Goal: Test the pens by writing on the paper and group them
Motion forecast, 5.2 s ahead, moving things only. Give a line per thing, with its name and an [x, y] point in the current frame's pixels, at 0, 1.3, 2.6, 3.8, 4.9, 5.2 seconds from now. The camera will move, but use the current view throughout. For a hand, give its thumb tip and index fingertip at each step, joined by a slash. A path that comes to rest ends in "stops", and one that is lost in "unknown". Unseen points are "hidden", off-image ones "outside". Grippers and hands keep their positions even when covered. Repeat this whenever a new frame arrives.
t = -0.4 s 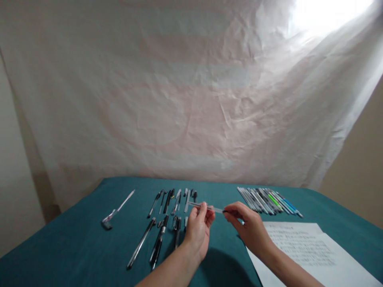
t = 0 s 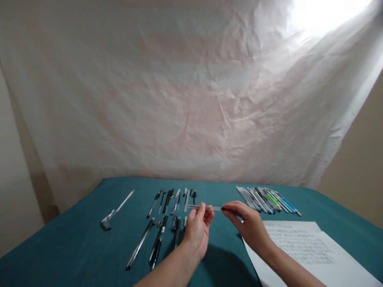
clear pen with black end: [206, 207] [209, 211] [210, 211] [229, 223] [370, 249] [373, 255]
left hand: [204, 204]/[205, 206] [210, 208]/[211, 211] [209, 208]/[211, 210] [228, 215]/[227, 221] [258, 278]/[263, 260] [256, 278]/[264, 260]
right hand: [227, 212]/[223, 210] [228, 211]/[229, 225] [228, 214]/[229, 219] [228, 246]/[219, 207] [336, 238]/[335, 244] [340, 244]/[335, 243]

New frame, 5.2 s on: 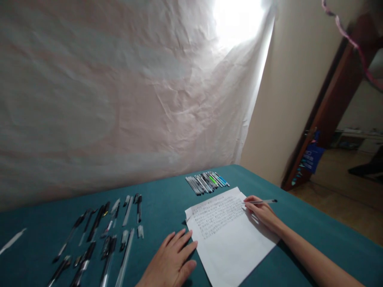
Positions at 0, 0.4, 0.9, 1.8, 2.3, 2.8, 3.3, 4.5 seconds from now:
clear pen with black end: [260, 203] [261, 201] [260, 201] [259, 201] [260, 201] [260, 201] [260, 202] [188, 227]
small clear pen cap: [141, 231] [141, 231] [141, 231] [141, 231] [141, 231] [141, 231] [141, 231] [159, 228]
right hand: [247, 203]/[246, 203] [249, 203]/[252, 208] [247, 203]/[250, 208] [248, 203]/[251, 208] [248, 203]/[252, 208] [248, 203]/[252, 208] [245, 205]/[247, 209] [183, 223]/[178, 229]

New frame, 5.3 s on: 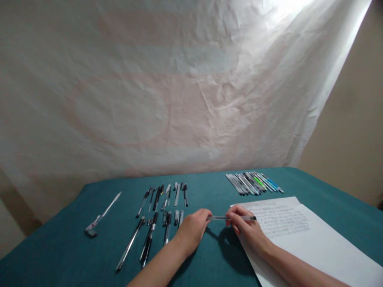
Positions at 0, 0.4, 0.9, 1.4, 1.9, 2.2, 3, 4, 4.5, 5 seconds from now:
clear pen with black end: [233, 218] [233, 217] [232, 218] [231, 218] [221, 213] [232, 196] hidden [273, 183] stops
frosted gray pen barrel: [181, 220] [181, 220] [181, 220] [181, 220] [181, 220] [181, 220] [181, 220] [181, 220] [179, 229] [201, 221]
left hand: [209, 222]/[214, 220] [213, 223]/[219, 222] [216, 225]/[222, 225] [215, 225]/[222, 227] [207, 215]/[212, 216] [207, 218]/[206, 202] [211, 230]/[218, 226] [176, 212]/[179, 211] [176, 218]/[178, 218] [189, 225]/[192, 222]
right hand: [229, 212]/[229, 220] [231, 210]/[229, 220] [230, 209]/[230, 221] [229, 210]/[229, 221] [239, 211]/[238, 216] [244, 200]/[244, 204] unknown

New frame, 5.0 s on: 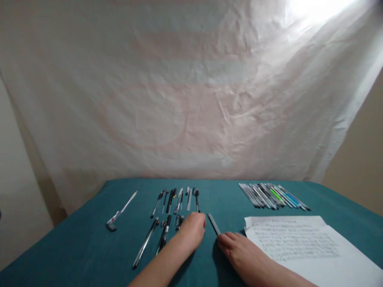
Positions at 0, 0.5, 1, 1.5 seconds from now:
frosted gray pen barrel: [215, 228] [227, 224] [231, 223] [231, 217]
left hand: [203, 231]/[206, 228] [218, 229]/[221, 226] [236, 245]/[239, 250] [236, 233]/[231, 227]
right hand: [226, 254]/[223, 254] [235, 239]/[228, 238] [244, 234]/[239, 236] [236, 235]/[236, 240]

